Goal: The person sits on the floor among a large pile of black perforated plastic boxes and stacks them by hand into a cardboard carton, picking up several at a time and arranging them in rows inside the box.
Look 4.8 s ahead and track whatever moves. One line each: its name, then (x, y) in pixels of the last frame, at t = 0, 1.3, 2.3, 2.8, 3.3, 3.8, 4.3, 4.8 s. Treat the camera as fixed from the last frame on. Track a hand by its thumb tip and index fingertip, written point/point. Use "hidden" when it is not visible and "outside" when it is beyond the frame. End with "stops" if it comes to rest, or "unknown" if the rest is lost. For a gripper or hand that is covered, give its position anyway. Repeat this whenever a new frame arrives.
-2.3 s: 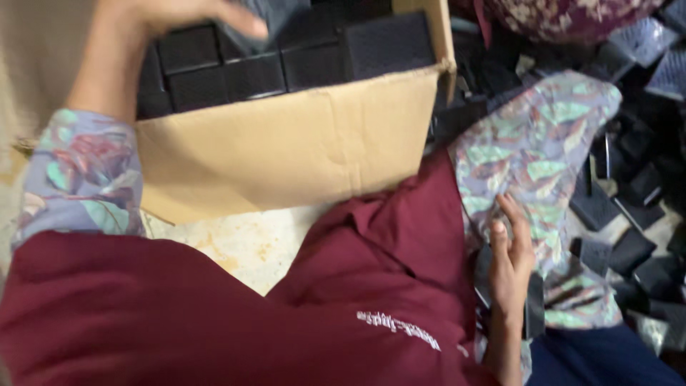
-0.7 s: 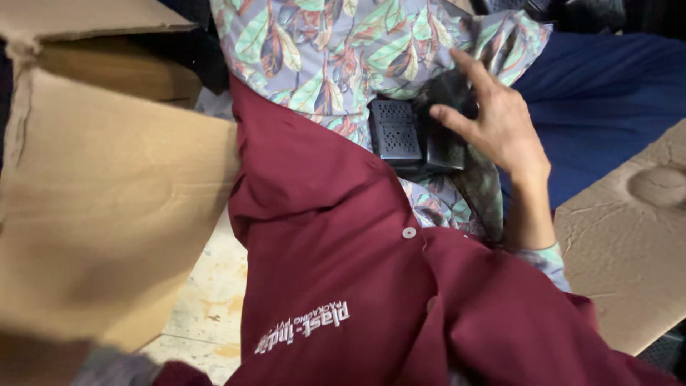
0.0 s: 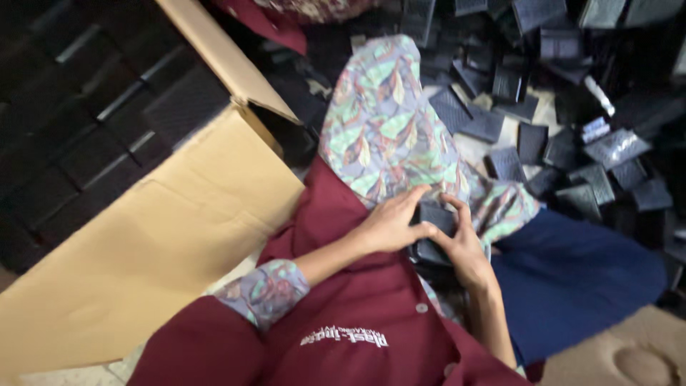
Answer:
black perforated plastic box: (434, 220) (79, 112) (148, 160) (148, 160) (148, 160) hidden hidden hidden
black perforated plastic box: (432, 253) hidden (477, 247) (473, 240) (261, 114) (155, 146) (141, 147) hidden
left hand: (436, 231)/(429, 182) (113, 122)/(90, 88) (147, 87)/(150, 77) (400, 140)/(405, 106) (287, 132)/(279, 105) (143, 139)/(145, 128) (137, 142)/(128, 113) (290, 117)/(283, 85)
right hand: (425, 226)/(442, 195) (402, 197)/(426, 131) (476, 229)/(483, 214) (466, 241)/(467, 221) (446, 184)/(443, 160) (433, 187)/(429, 175) (432, 196)/(427, 185) (415, 255)/(426, 240)

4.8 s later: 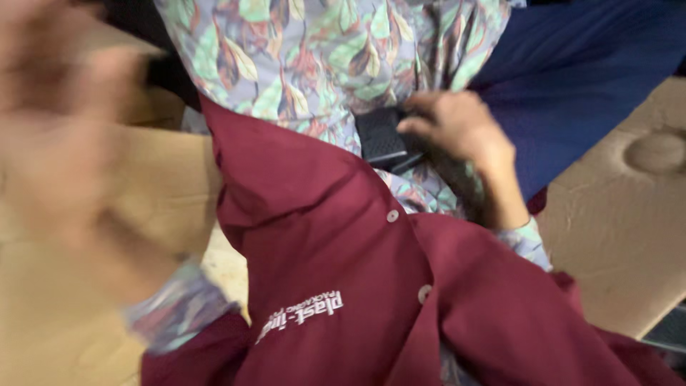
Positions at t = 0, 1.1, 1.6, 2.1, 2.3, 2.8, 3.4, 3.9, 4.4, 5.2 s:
black perforated plastic box: hidden hidden outside outside outside outside outside outside (369, 92) (369, 92)
left hand: (143, 50)/(96, 6) outside outside outside outside outside outside outside outside outside
right hand: (399, 125)/(406, 102) outside outside outside outside (404, 9)/outside outside (423, 2)/outside (443, 17)/outside outside

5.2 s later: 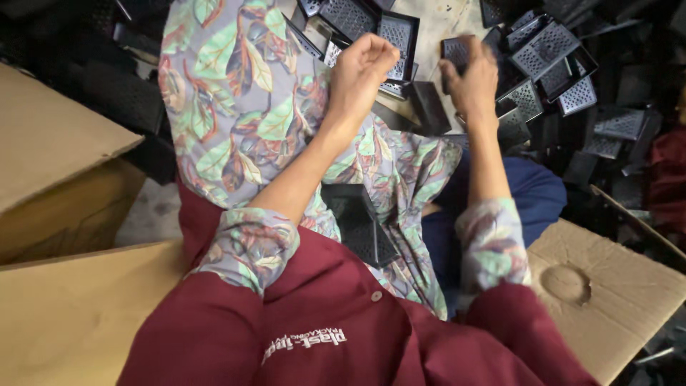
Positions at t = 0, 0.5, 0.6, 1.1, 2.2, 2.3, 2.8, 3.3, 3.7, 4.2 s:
black perforated plastic box: (457, 56) (392, 38) (383, 38) (382, 97) (370, 79) (364, 88) (419, 85) (369, 212) stops
black perforated plastic box half: hidden (469, 61) (469, 61) (469, 61) (469, 61) (469, 61) (469, 61) (453, 57) (433, 55) (400, 88)
left hand: (394, 51)/(391, 56) (378, 52)/(370, 46) (371, 51)/(360, 43) (369, 52)/(379, 59) (354, 50)/(377, 53) (336, 37)/(364, 50) (379, 44)/(389, 46) (377, 73)/(380, 72) (369, 68)/(371, 63) (368, 59)/(367, 53)
right hand: (437, 67)/(457, 44) (384, 45)/(407, 5) (369, 50)/(392, 5) (398, 82)/(406, 53) (366, 94)/(384, 52) (355, 112)/(376, 67) (425, 98)/(441, 78) (453, 83)/(441, 33) (404, 89)/(430, 30) (413, 76)/(393, 67)

